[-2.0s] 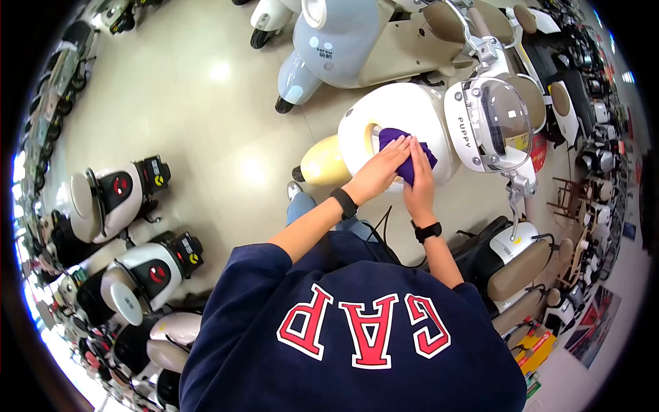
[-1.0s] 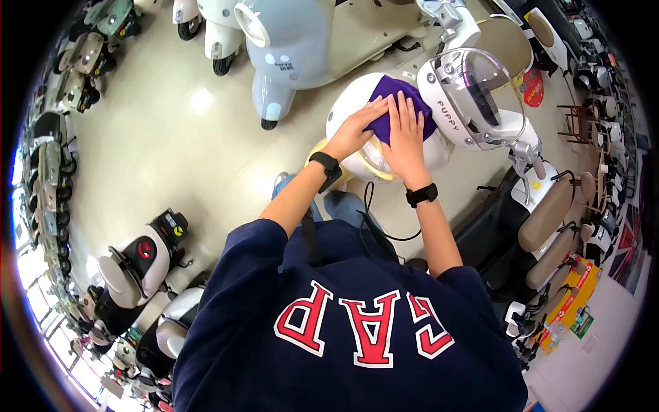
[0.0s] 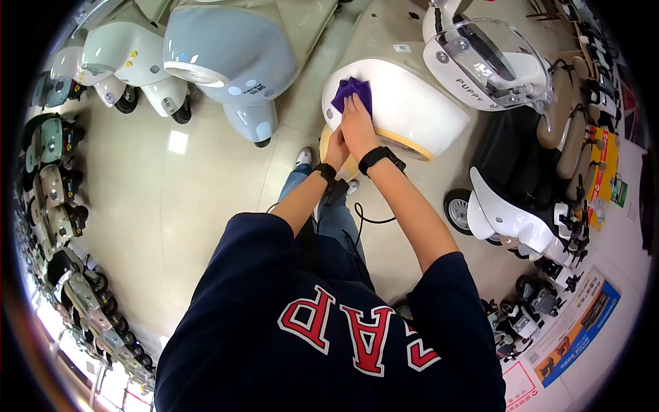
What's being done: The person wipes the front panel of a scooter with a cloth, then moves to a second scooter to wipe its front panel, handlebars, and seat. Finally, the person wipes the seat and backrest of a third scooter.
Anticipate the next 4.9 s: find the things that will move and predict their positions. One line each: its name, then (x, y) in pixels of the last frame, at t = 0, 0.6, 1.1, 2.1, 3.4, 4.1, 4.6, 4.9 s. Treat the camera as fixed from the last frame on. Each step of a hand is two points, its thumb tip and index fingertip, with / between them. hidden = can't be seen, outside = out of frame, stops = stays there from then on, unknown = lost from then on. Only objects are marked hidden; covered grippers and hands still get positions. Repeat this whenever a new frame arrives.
purple cloth: (352, 98) (350, 161) (441, 133) (437, 144) (398, 283) (464, 306) (496, 293) (541, 278)
left hand: (354, 133)/(351, 119) (339, 164)/(354, 151) (400, 150)/(435, 137) (427, 165)/(433, 159) (392, 285)/(403, 279) (462, 308)/(468, 304) (498, 293)/(500, 292) (539, 274)/(548, 275)
right hand: (348, 126)/(348, 107) (357, 170)/(354, 147) (426, 170)/(445, 136) (414, 156)/(421, 147) (393, 293)/(397, 281) (461, 311)/(463, 306) (491, 298)/(495, 291) (537, 281)/(544, 276)

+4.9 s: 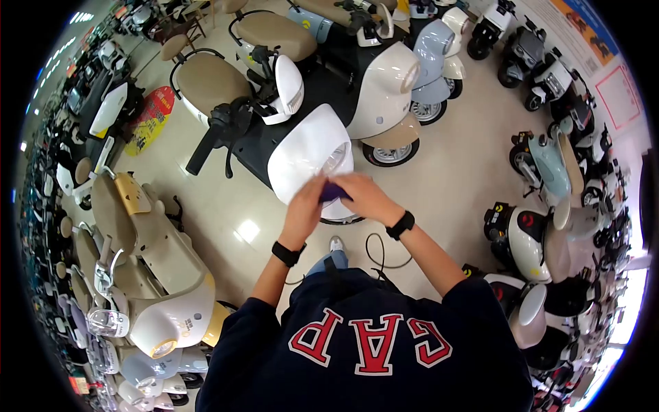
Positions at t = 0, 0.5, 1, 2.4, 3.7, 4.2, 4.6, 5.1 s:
purple cloth: (332, 192) (309, 137) (325, 114) (296, 146) (315, 153) (321, 136) (303, 145) (280, 162)
left hand: (317, 201)/(325, 173) (325, 164)/(302, 137) (348, 130)/(324, 106) (319, 166)/(292, 156) (341, 164)/(315, 159) (342, 150)/(316, 135) (328, 161)/(296, 151) (302, 179)/(277, 178)
right hand: (343, 199)/(331, 180) (328, 157)/(306, 137) (347, 131)/(328, 107) (327, 170)/(285, 157) (339, 156)/(315, 162) (349, 152)/(318, 134) (327, 157)/(295, 148) (292, 176)/(267, 177)

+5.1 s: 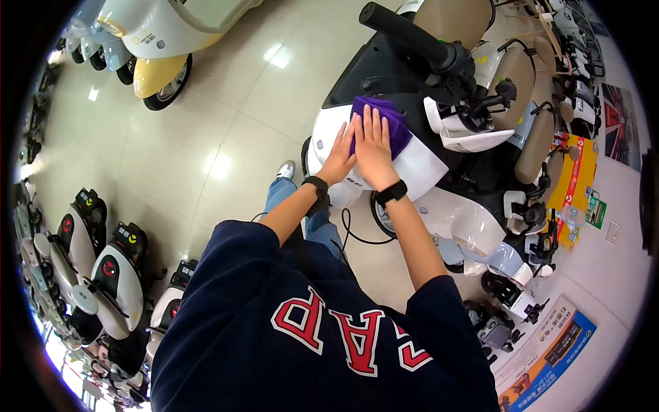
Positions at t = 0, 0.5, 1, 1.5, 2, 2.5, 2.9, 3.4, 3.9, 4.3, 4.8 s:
purple cloth: (379, 126) (348, 125) (362, 146) (444, 174) (454, 167) (445, 181) (445, 197) (454, 165) (440, 193) (454, 179) (453, 170)
left hand: (358, 155)/(356, 122) (342, 158)/(343, 134) (346, 187)/(350, 157) (422, 199)/(444, 166) (444, 176)/(462, 164) (436, 191)/(448, 184) (434, 208)/(452, 199) (444, 175)/(466, 165) (431, 207)/(447, 196) (444, 190)/(467, 182) (445, 188)/(463, 179)
right hand: (361, 144)/(358, 113) (334, 144)/(334, 121) (350, 174)/(345, 152) (437, 192)/(443, 174) (444, 185)/(466, 170) (429, 195)/(445, 183) (424, 216)/(448, 195) (444, 182)/(462, 162) (422, 214)/(442, 191) (438, 187)/(456, 169) (433, 191)/(456, 171)

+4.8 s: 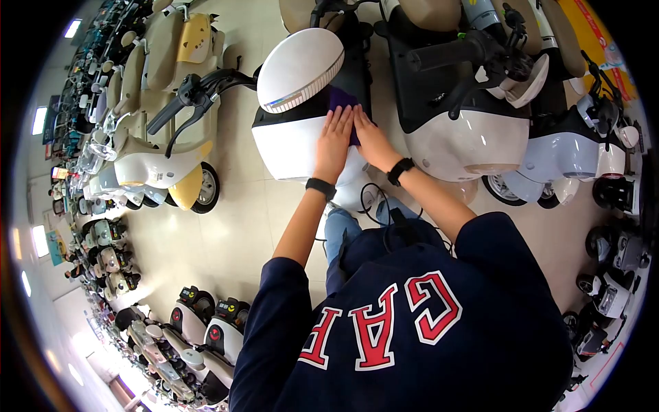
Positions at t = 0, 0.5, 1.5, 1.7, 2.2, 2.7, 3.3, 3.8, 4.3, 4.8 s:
purple cloth: (344, 111) (338, 135) (343, 142) (342, 136) (347, 113) (348, 147) (330, 177) (352, 209) (509, 150) (502, 141)
left hand: (345, 134)/(353, 110) (325, 159)/(336, 130) (330, 166)/(337, 139) (329, 161)/(339, 131) (348, 136)/(356, 112) (343, 167)/(357, 150) (319, 197)/(336, 182) (341, 213)/(356, 194) (485, 171)/(504, 136) (537, 248)/(544, 219)
right hand: (358, 143)/(355, 108) (349, 159)/(340, 128) (354, 162)/(342, 135) (350, 154)/(341, 128) (359, 144)/(356, 109) (344, 178)/(358, 145) (332, 201)/(335, 177) (359, 218)/(356, 202) (507, 167)/(505, 139) (490, 169)/(500, 129)

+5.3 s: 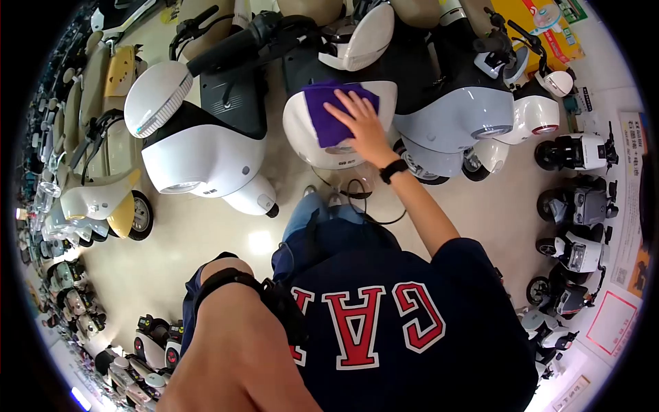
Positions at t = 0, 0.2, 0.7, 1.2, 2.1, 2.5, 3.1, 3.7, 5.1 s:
purple cloth: (339, 112) (352, 111) (309, 101) (316, 104) (396, 104) (399, 108) (349, 99) (307, 114) (298, 128)
left hand: outside (173, 400)/(186, 392) (300, 128)/(287, 106) (312, 117)/(296, 99) (401, 127)/(404, 110) (399, 132)/(407, 115) (347, 126)/(331, 107) (304, 147)/(292, 135) (310, 146)/(296, 142)
right hand: (347, 137)/(327, 105) (365, 140)/(346, 101) (308, 125)/(287, 105) (324, 128)/(300, 106) (383, 145)/(393, 120) (380, 146)/(391, 111) (353, 126)/(332, 111) (311, 143)/(298, 132) (308, 150)/(301, 143)

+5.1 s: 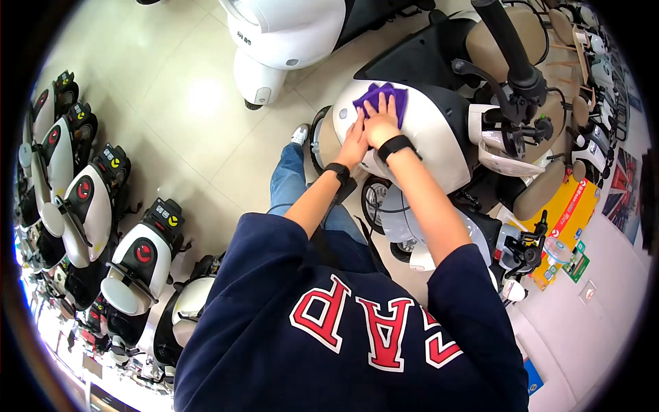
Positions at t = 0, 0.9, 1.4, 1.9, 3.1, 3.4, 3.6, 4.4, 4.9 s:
purple cloth: (381, 106) (453, 135) (472, 187) (469, 196) (486, 273) (488, 274) (490, 268) (496, 265) (497, 266)
left hand: (370, 130)/(363, 109) (439, 155)/(450, 123) (461, 195)/(479, 175) (448, 205)/(473, 197) (475, 278)/(491, 268) (476, 275)/(493, 267) (483, 267)/(497, 260) (490, 269)/(501, 261) (487, 272)/(498, 263)
right hand: (365, 131)/(364, 115) (444, 169)/(449, 139) (456, 201)/(475, 186) (437, 213)/(462, 201) (472, 277)/(486, 270) (476, 278)/(494, 274) (483, 268)/(498, 265) (489, 269)/(499, 262) (494, 273)/(499, 267)

